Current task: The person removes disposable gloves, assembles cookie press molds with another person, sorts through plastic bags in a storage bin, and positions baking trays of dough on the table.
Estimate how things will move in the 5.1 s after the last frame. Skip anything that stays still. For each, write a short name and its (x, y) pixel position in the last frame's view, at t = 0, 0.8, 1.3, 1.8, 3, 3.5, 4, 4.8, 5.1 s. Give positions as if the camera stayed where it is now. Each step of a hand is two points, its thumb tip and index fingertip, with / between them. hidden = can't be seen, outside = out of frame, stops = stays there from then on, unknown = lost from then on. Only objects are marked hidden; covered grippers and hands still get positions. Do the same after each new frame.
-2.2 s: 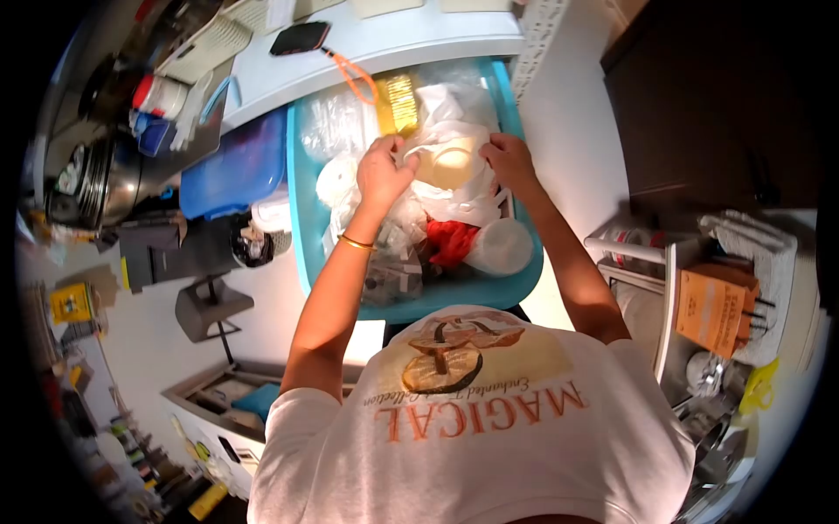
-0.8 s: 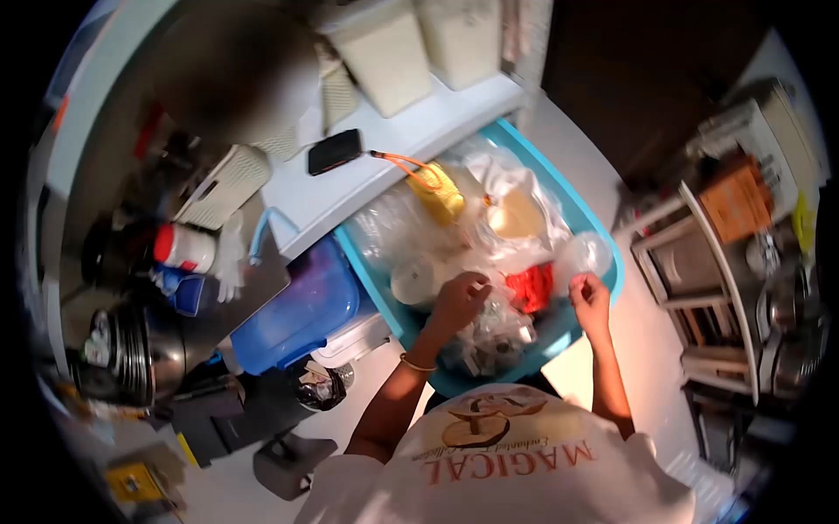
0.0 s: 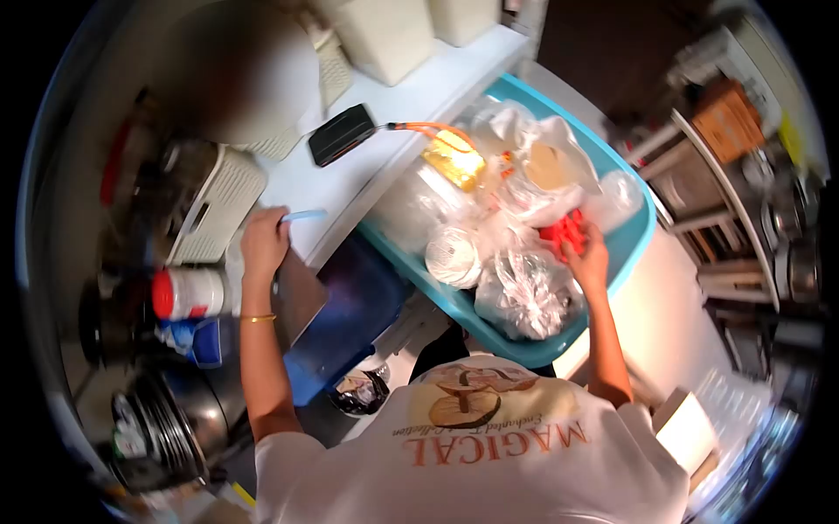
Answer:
white plastic bag with red print: (544, 177) (535, 159) (536, 171) (531, 170) (530, 183) (529, 171) (531, 170) stops
light blue bag clip: (299, 215) (431, 168) (496, 150) (501, 164) (510, 171) (508, 169) (506, 162) (525, 160) (525, 162)
left hand: (282, 226)/(283, 210) (488, 132)/(491, 121) (510, 120)/(507, 115) (504, 149)/(514, 136) (507, 158)/(519, 143) (504, 156)/(513, 143) (505, 148)/(514, 135) (515, 161)/(522, 139) (517, 161)/(527, 139)
right hand: (566, 242)/(581, 222) (521, 166)/(524, 141) (525, 129)/(532, 125) (519, 121)/(519, 114) (530, 177)/(543, 175) (529, 149)/(530, 149) (522, 142)/(523, 143) (507, 129)/(511, 126) (535, 152)/(549, 145)

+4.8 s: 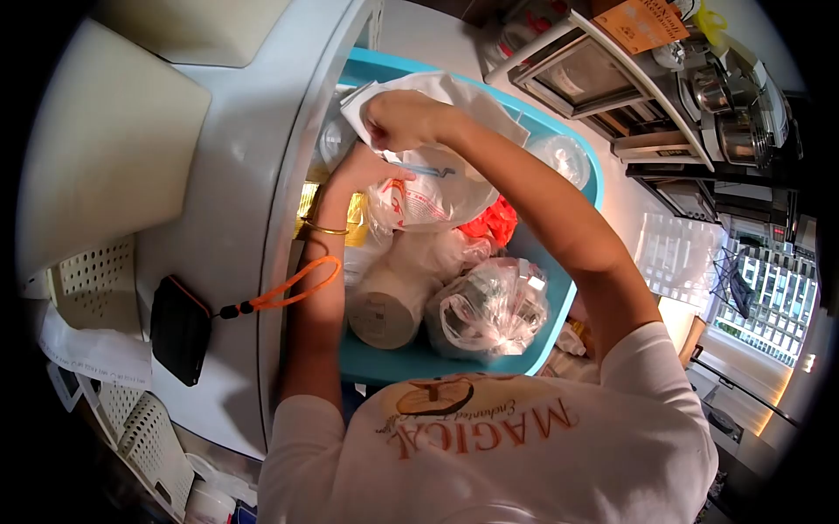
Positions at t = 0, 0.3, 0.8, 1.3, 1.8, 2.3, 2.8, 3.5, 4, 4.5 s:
light blue bag clip: (419, 169) (421, 173) (417, 183) (422, 195) (432, 184) (442, 174) (451, 165) (449, 167) stops
left hand: (408, 181)/(403, 138) (412, 180)/(412, 136) (406, 189)/(410, 144) (408, 201)/(411, 156) (424, 197)/(420, 167) (433, 188)/(429, 173) (438, 178)/(433, 166) (427, 185)/(427, 170) (424, 187)/(422, 170) (419, 181)/(416, 169)
right hand: (381, 145)/(385, 135) (458, 209)/(478, 189) (467, 188)/(543, 146) (474, 170)/(490, 171) (433, 186)/(428, 174) (421, 193)/(412, 185) (454, 177)/(462, 151) (457, 181)/(462, 169) stops

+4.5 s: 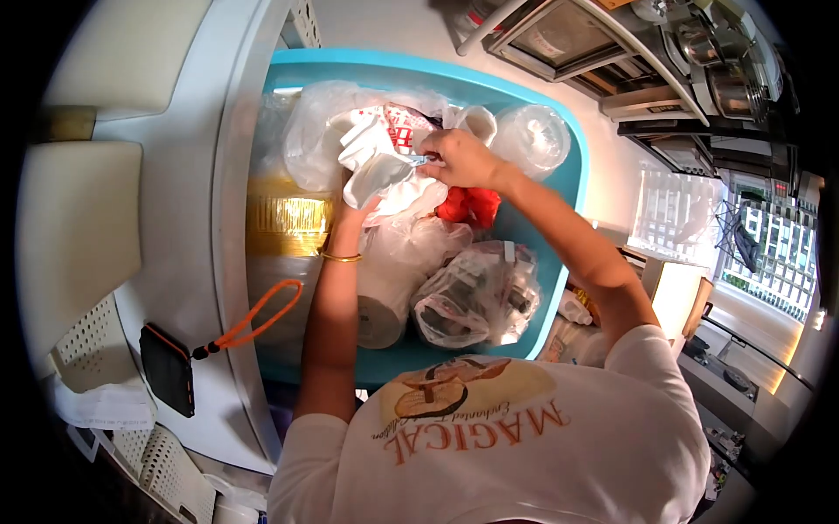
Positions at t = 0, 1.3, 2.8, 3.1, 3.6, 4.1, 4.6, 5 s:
white plastic bag with red print: (393, 165) (352, 155) (352, 155) (352, 155) (352, 155) (352, 155) hidden hidden
teal storage bin: (409, 220) (409, 220) (424, 243) (393, 252) (371, 283) (364, 307) (439, 363) (519, 469)
left hand: (388, 173)/(383, 161) (620, 339)/(643, 330) (508, 331)/(483, 346) (459, 338)/(429, 353) (417, 350)/(382, 366) (384, 353)/(347, 371) (449, 419)/(422, 438) (594, 394)/(589, 409)
right hand: (426, 172)/(425, 158) (599, 414)/(605, 405) (545, 207)/(536, 195) (495, 201)/(484, 185) (443, 180)/(434, 170) (402, 177)/(395, 162) (392, 206)/(371, 193) (497, 478)/(486, 496)

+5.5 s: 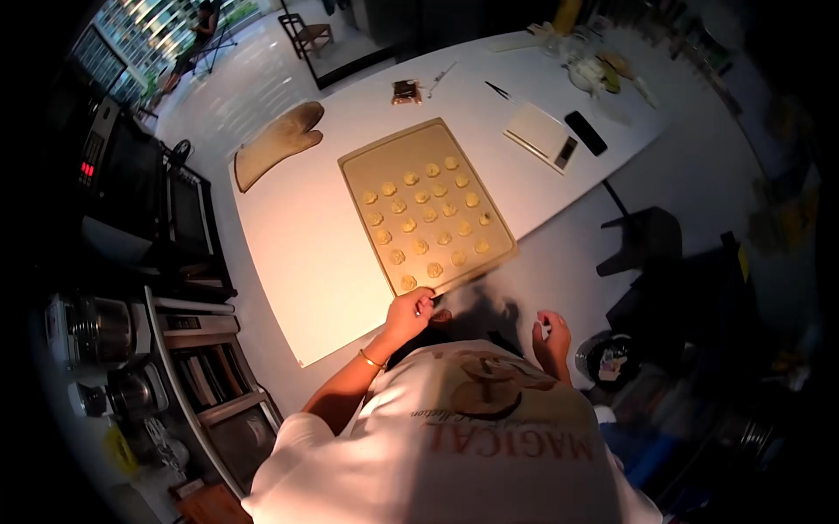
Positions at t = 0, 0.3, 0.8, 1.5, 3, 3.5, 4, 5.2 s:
left hand: (428, 302)/(429, 296) (370, 282)/(365, 273) (381, 271)/(361, 273) (270, 317)/(262, 304) unknown
right hand: (539, 324)/(542, 316) (519, 231)/(518, 226) (499, 220)/(502, 215) (422, 234)/(422, 231) unknown

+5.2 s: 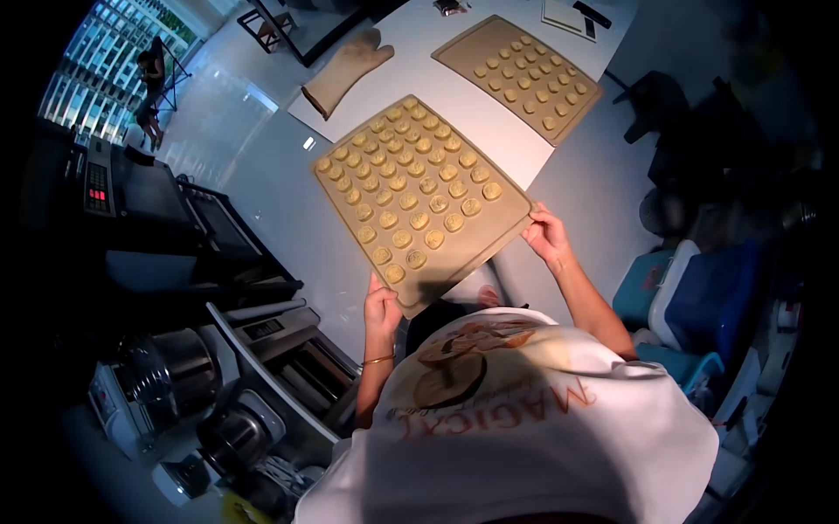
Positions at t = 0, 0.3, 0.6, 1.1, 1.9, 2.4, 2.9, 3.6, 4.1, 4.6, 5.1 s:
gold baking tray full of cookies: (417, 196) (420, 194) (422, 181) (425, 152) (444, 145) (436, 154) (423, 190) (421, 187) (419, 190) (412, 207) (429, 197)
left hand: (394, 296)/(388, 254) (416, 291)/(409, 253) (415, 270)/(417, 244) (415, 230)/(413, 212) (425, 223)/(413, 206) (406, 255)/(412, 251) (364, 293)/(372, 287) (384, 286)/(387, 284) (378, 286)/(383, 285) (329, 276)/(338, 280) (337, 156)/(336, 159)
right hand: (534, 213)/(526, 199) (536, 210)/(528, 198) (535, 203)/(533, 201) (535, 173)/(533, 174) (537, 162)/(541, 167) (532, 201)/(533, 204) (494, 286)/(495, 291) (490, 105)/(479, 100) (480, 115)/(465, 106) (504, 168)/(493, 155) (503, 272)/(501, 255)

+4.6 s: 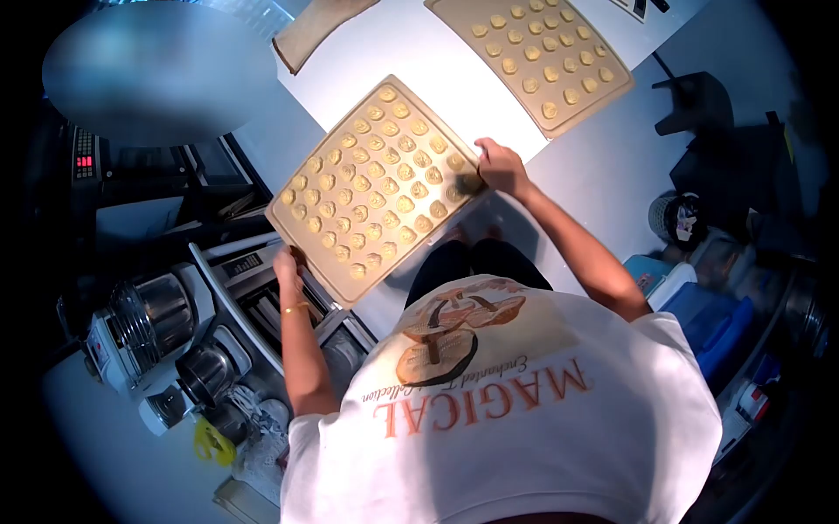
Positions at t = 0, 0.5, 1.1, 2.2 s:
gold baking tray full of cookies: (374, 187) (397, 175) (421, 127) (424, 115)
left hand: (288, 243)/(297, 247) (306, 118)/(308, 117) (362, 38)/(360, 27) (376, 24)/(372, 11)
right hand: (485, 161)/(477, 141) (461, 270)/(465, 250) (431, 235)/(442, 221) (438, 221)/(447, 212)

